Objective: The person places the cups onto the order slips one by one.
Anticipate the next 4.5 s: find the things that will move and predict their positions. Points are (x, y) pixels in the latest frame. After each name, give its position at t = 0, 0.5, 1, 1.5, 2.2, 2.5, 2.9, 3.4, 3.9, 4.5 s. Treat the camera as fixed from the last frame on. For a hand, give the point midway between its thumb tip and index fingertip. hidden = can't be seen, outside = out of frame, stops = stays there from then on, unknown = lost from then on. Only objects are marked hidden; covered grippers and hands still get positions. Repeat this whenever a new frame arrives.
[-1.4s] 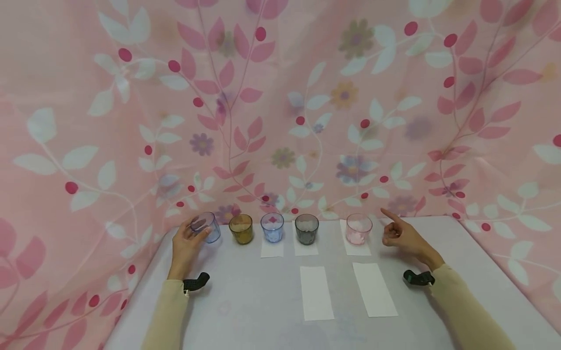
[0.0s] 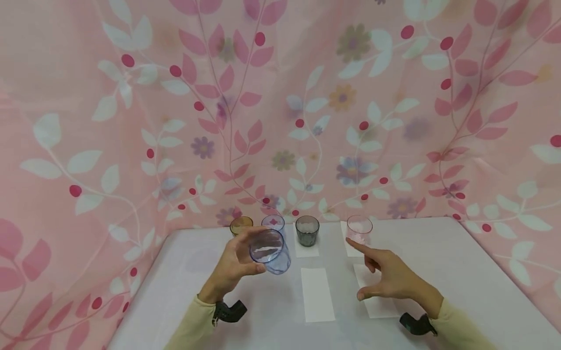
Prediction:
blue transparent cup: (271, 251) (303, 270) (310, 281) (314, 285) stops
left hand: (267, 248) (302, 267) (310, 278) (313, 283) (314, 285) (314, 284) (314, 285) (311, 280) (276, 243) (235, 224)
right hand: (352, 270) (322, 287) (324, 293) stops

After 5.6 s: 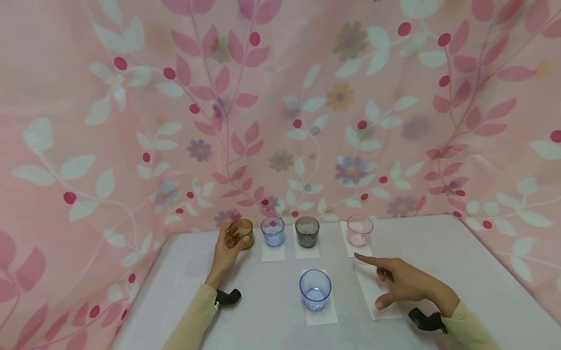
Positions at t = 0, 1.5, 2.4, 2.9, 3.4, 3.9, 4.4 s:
amber transparent cup: (242, 233) (238, 234) (235, 226) (249, 224) (287, 240) (323, 254) (362, 273)
left hand: (236, 231) (234, 231) (227, 223) (241, 223) (282, 239) (319, 252) (359, 269)
right hand: (363, 281) (383, 293) stops

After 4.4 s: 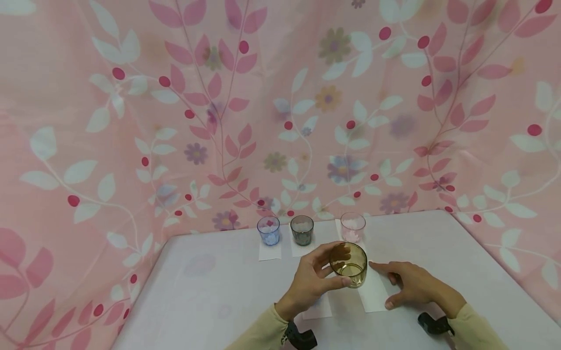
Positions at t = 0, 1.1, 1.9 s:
amber transparent cup: (349, 264) (373, 279) (372, 277)
left hand: (347, 261) (373, 276) (373, 274)
right hand: (376, 288) (386, 296) (386, 296)

